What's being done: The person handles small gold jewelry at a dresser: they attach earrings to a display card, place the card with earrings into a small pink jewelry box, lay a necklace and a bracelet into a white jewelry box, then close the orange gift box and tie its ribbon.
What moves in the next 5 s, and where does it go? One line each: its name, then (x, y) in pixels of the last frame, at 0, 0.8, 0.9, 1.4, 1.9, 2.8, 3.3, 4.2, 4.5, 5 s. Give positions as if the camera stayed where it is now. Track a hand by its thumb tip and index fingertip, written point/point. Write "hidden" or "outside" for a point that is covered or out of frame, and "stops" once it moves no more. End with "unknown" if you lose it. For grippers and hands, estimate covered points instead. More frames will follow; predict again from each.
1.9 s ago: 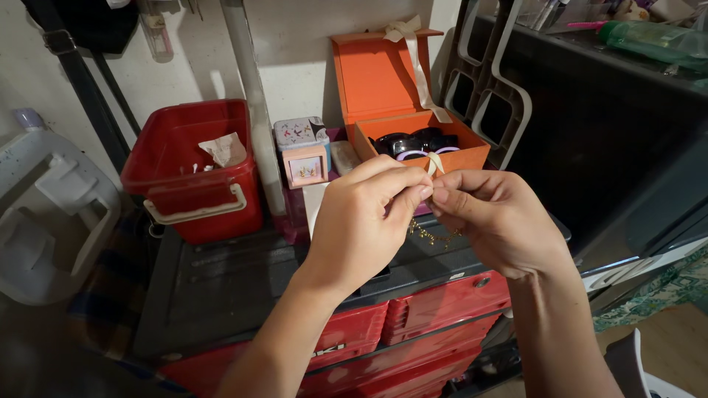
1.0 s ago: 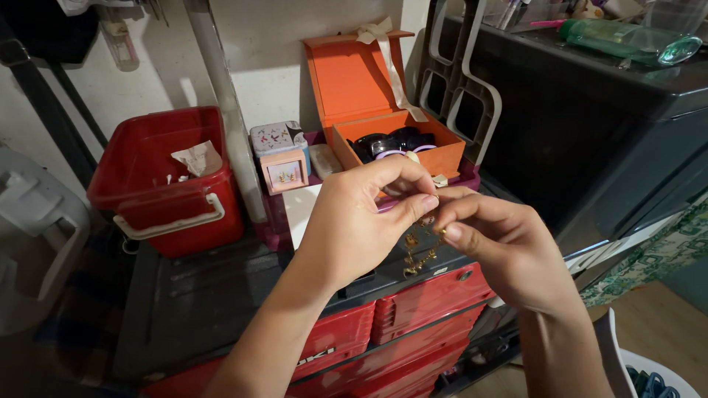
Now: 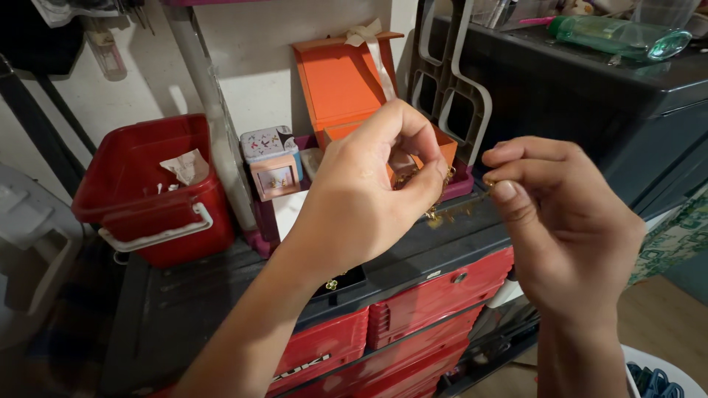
gold charm bracelet: (442, 205) (431, 169) (430, 170) (432, 183) (381, 212) (303, 278) (300, 275) (281, 278) stops
white jewelry box: (291, 217) (291, 217) (291, 217) (291, 217) (291, 217) (291, 217) (291, 217) (291, 217) (298, 246) (306, 235)
left hand: (443, 169)/(424, 159) (458, 156)/(429, 148) (461, 155)/(427, 155) (448, 155)/(406, 156) (394, 173)/(367, 164) (326, 259)/(308, 252) (307, 251)/(300, 246) (304, 327)/(282, 196) (300, 333)/(288, 198) (308, 284)/(262, 188)
right hand: (501, 182)/(502, 175) (479, 153)/(493, 165) (476, 153)/(490, 165) (471, 152)/(480, 157) (424, 165)/(416, 167) (346, 240)/(345, 236) (333, 249)/(333, 241) (356, 308)/(341, 204) (352, 304)/(338, 202) (346, 275)/(341, 215)

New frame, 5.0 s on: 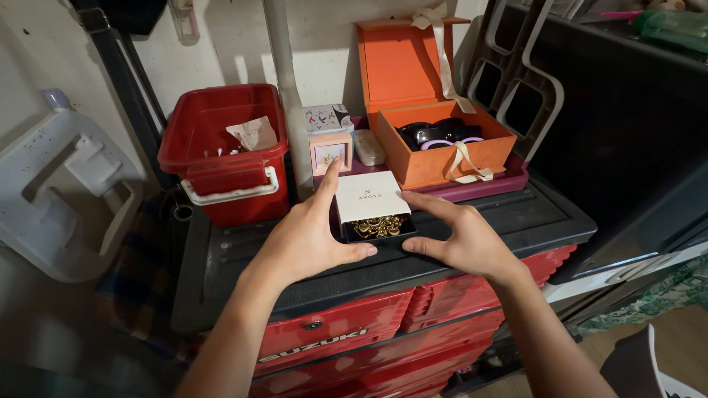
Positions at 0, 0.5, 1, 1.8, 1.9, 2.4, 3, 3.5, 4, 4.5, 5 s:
white jewelry box: (372, 207) (372, 201) (363, 157) (341, 176) (340, 175) (338, 170) (327, 180) stops
orange gift box with ribbon: (435, 125) (435, 125) (435, 125) (435, 125) (435, 125) (435, 125) (435, 125) (435, 125) (452, 115) (466, 106) (469, 109)
left hand: (370, 254)/(332, 156) (368, 232)/(338, 166) (359, 184)/(349, 155) (351, 204)/(353, 199) (350, 204)/(352, 201) (353, 196)/(355, 195) (400, 133)/(390, 141) (425, 89)/(416, 100) (428, 80)/(422, 90) (451, 93)/(431, 71) (453, 68)/(450, 66)
right hand: (405, 250)/(404, 193) (402, 224)/(406, 195) (396, 178)/(395, 153) (381, 183)/(377, 176) (380, 184)/(376, 177) (394, 185)/(390, 176) (476, 141)/(472, 131) (474, 55)/(471, 34) (466, 15)/(456, 23) outside (555, 18)/(537, 43)

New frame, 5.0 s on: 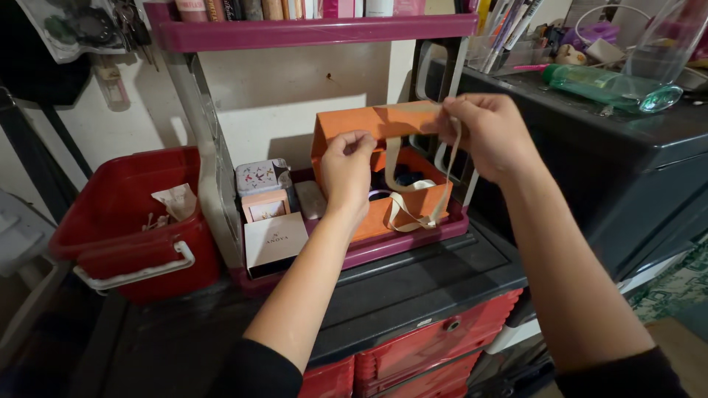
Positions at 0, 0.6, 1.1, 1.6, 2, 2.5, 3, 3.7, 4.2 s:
left hand: (370, 139)/(369, 136) (373, 142)/(373, 138) (364, 199)/(347, 184) (378, 213)/(356, 175) (381, 231)/(359, 187) (366, 226)/(366, 193) (392, 206)/(385, 199) (384, 216)/(377, 200) (398, 263)/(381, 226)
right hand: (447, 97)/(438, 118) (420, 132)/(416, 153) (427, 178)/(433, 211) (433, 230)/(446, 256) (427, 246)/(446, 268) (439, 254)/(461, 282) (444, 246)/(457, 260) (526, 219)/(516, 203) (422, 233)/(430, 226)

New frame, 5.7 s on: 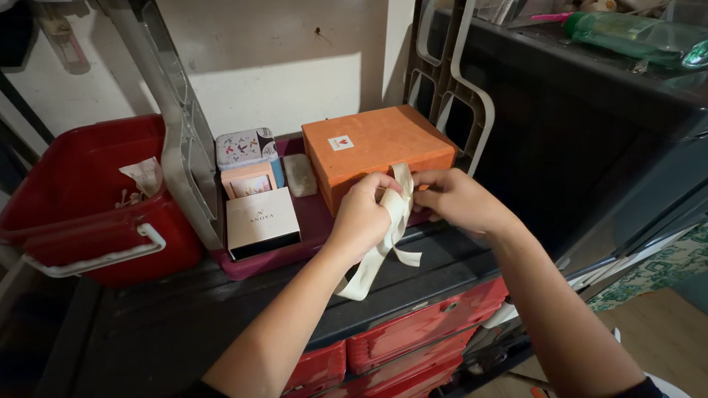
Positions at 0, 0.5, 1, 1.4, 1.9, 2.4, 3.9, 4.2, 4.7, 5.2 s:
left hand: (396, 197)/(400, 188) (391, 186)/(383, 185) (406, 195)/(393, 178) (382, 218)/(391, 204) (375, 213)/(372, 207) (388, 213)/(389, 202) (385, 204)/(385, 201) (380, 205)/(379, 204) (410, 210)/(409, 210) (404, 198)/(403, 191)
right hand: (415, 198)/(401, 195) (415, 201)/(402, 201) (416, 203)/(397, 192) (448, 196)/(429, 173) (474, 191)/(482, 192) (426, 201)/(419, 187) (410, 182)/(418, 183) (414, 179)/(425, 183) (416, 183)/(420, 183) (427, 172)/(428, 190)

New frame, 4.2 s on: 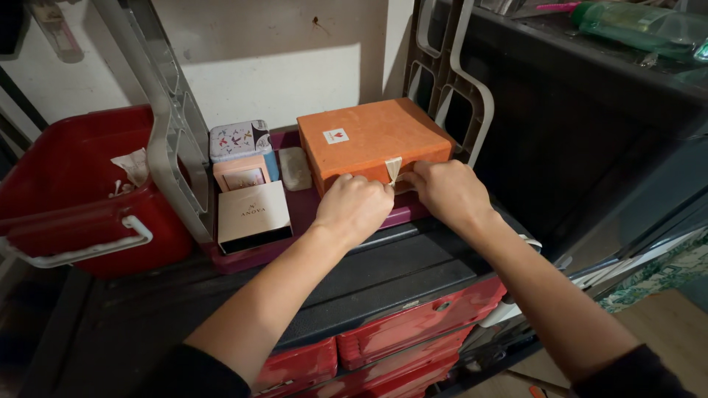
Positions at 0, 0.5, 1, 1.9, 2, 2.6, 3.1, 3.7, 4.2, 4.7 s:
left hand: (373, 200)/(373, 199) (402, 206)/(401, 207) (397, 194)/(396, 186) (400, 185)/(400, 169) (402, 189)/(406, 175) (402, 183)/(402, 172) (395, 177)/(391, 178) (396, 191)/(393, 188) (396, 185)/(394, 172) (365, 185)/(368, 176)
right hand: (408, 174)/(420, 179) (410, 178)/(414, 179) (421, 168)/(423, 186) (409, 181)/(398, 171) (405, 182)/(394, 173) (400, 189)/(405, 166) (406, 183)/(420, 159) (419, 189)/(411, 185) (412, 196)/(414, 188) (435, 192)/(438, 186)

